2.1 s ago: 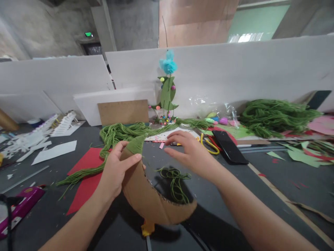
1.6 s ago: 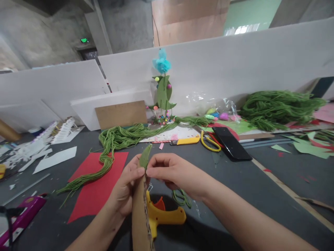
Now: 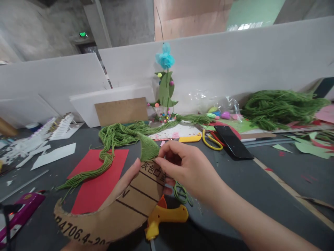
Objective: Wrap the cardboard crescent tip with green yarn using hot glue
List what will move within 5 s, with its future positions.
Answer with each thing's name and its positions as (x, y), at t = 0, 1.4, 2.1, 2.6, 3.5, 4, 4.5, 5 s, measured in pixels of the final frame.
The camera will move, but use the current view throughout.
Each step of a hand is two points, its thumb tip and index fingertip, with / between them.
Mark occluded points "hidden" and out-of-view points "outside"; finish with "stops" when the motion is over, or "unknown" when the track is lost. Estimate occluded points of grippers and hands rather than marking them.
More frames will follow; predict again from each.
cardboard crescent with green-wrapped tip: hidden (138, 189) (136, 191) (137, 191) (128, 189) (128, 190) (134, 195) (134, 196)
yellow hot glue gun: (163, 215) (163, 215) (163, 215) (163, 215) (150, 210) (164, 199) (184, 196) (181, 195)
single green yarn strand: (181, 193) (174, 184) (174, 185) (174, 185) (173, 170) stops
right hand: (157, 160)/(162, 165) (156, 157)/(161, 162) (161, 157)/(161, 162) (161, 157)/(163, 163) (162, 224)/(154, 209) (170, 207)/(170, 208) (166, 191)/(180, 198) (165, 193)/(178, 201)

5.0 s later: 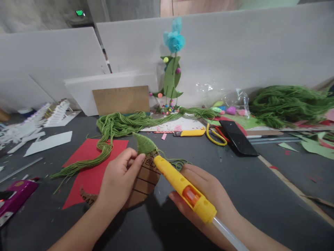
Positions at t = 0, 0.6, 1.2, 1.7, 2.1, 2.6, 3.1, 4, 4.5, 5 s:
cardboard crescent with green-wrapped tip: (135, 190) (135, 190) (135, 190) (135, 191) (135, 190) (135, 190) (136, 190) (123, 182) (133, 198) (144, 205)
yellow hot glue gun: (185, 190) (186, 186) (185, 186) (185, 185) (186, 184) (185, 182) (182, 183) (162, 204) (182, 202) (182, 202)
single green yarn strand: (177, 164) (177, 164) (177, 164) (177, 164) (177, 164) (177, 164) (177, 164) (177, 164) (177, 164) (179, 172)
left hand: (144, 155)/(137, 167) (144, 155)/(137, 168) (145, 155)/(137, 168) (144, 154)/(137, 168) (144, 155)/(136, 168) (145, 155)/(137, 168) (146, 156)/(139, 169) (135, 148)/(130, 158) (146, 158)/(138, 170) (157, 170)/(147, 181)
right hand: (170, 188)/(186, 198) (172, 184)/(188, 197) (172, 184)/(186, 197) (173, 183)/(188, 197) (172, 183)/(188, 197) (172, 181)/(189, 195) (172, 182)/(188, 196) (166, 210)/(168, 206) (170, 180)/(168, 161) (177, 175)/(176, 182)

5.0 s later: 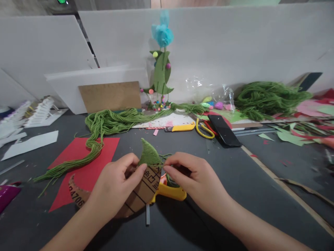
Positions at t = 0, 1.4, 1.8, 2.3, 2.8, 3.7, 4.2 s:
cardboard crescent with green-wrapped tip: (134, 198) (137, 208) (137, 204) (137, 201) (137, 200) (137, 202) (135, 208)
left hand: (146, 164)/(136, 175) (150, 167)/(141, 178) (156, 174)/(146, 174) (154, 178)/(145, 177) (154, 175)/(148, 174) (149, 166)/(147, 173) (156, 184)/(149, 174)
right hand: (166, 166)/(165, 173) (164, 168)/(166, 175) (164, 173)/(166, 182) (164, 176)/(164, 180) (162, 173)/(164, 179) (162, 170)/(165, 177) (160, 180)/(163, 182)

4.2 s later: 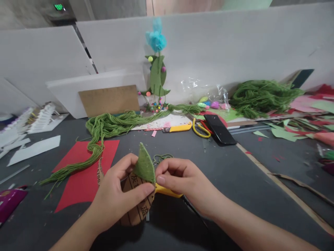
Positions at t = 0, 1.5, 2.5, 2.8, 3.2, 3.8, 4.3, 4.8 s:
cardboard crescent with green-wrapped tip: (133, 202) (137, 175) (159, 182) (160, 184) (160, 182) (162, 181) (163, 177) (167, 182)
single green yarn strand: (162, 158) (123, 150) (144, 157) (145, 160) (146, 159) (150, 158) (153, 155) (154, 157)
left hand: (152, 181)/(146, 172) (120, 151)/(126, 144) (139, 156)/(139, 162) (140, 156)/(138, 167) (139, 157)/(141, 164) (148, 160)/(144, 164) (145, 157)/(139, 163) (146, 157)/(144, 153)
right hand: (154, 176)/(157, 179) (132, 152)/(128, 154) (156, 153)/(156, 155) (156, 155)/(155, 156) (158, 154)/(157, 154) (158, 153)/(156, 148) (158, 152)/(160, 152) (159, 154)/(158, 157)

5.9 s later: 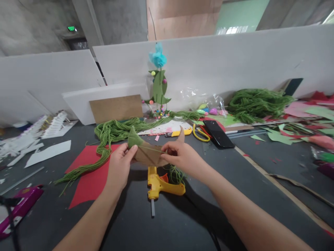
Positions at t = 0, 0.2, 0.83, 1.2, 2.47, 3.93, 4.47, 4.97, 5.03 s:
cardboard crescent with green-wrapped tip: (152, 155) (150, 150) (146, 147) (143, 145) (160, 159) (160, 159) (160, 159) (157, 159) (155, 159)
yellow hot glue gun: (161, 186) (161, 186) (155, 177) (151, 183) (173, 163) stops
single green yarn strand: (176, 174) (174, 169) (149, 157) stops
left hand: (139, 146)/(140, 147) (134, 141)/(134, 147) (133, 143)/(132, 144) (129, 141)/(127, 144) (145, 150)/(146, 150) (145, 151)/(147, 153) stops
right hand: (163, 155)/(162, 157) (171, 149)/(171, 156) (164, 188)/(160, 179) (160, 193)/(157, 188) (166, 169)/(168, 174) (163, 170)/(165, 178) unknown

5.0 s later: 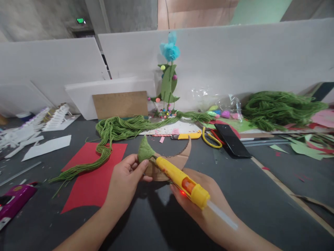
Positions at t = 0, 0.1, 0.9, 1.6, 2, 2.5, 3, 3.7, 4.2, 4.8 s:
cardboard crescent with green-wrapped tip: (164, 169) (161, 170) (158, 163) (163, 177) (170, 185) (171, 189) (171, 189) (168, 192) (155, 160) (158, 215)
yellow hot glue gun: (183, 182) (184, 180) (157, 225) stops
single green yarn strand: (161, 172) (161, 172) (171, 180) (183, 196) (188, 204) (190, 208) (189, 210) (174, 204) (172, 202) (204, 216)
left hand: (152, 159)/(151, 161) (151, 159)/(150, 161) (143, 154)/(143, 157) (152, 163)/(153, 164) (152, 164)/(153, 167) (151, 164)/(152, 171) (151, 161)/(152, 162) (145, 158)/(148, 156) (137, 163)/(146, 160) (143, 136)/(145, 138)
right hand: (174, 182)/(181, 193) (176, 180)/(182, 189) (158, 176)/(158, 173) (164, 165)/(164, 165) (166, 161)/(165, 162) (167, 163)/(166, 167) (168, 160)/(166, 165) (165, 165)/(164, 170) (169, 161)/(170, 168) (170, 160)/(171, 167)

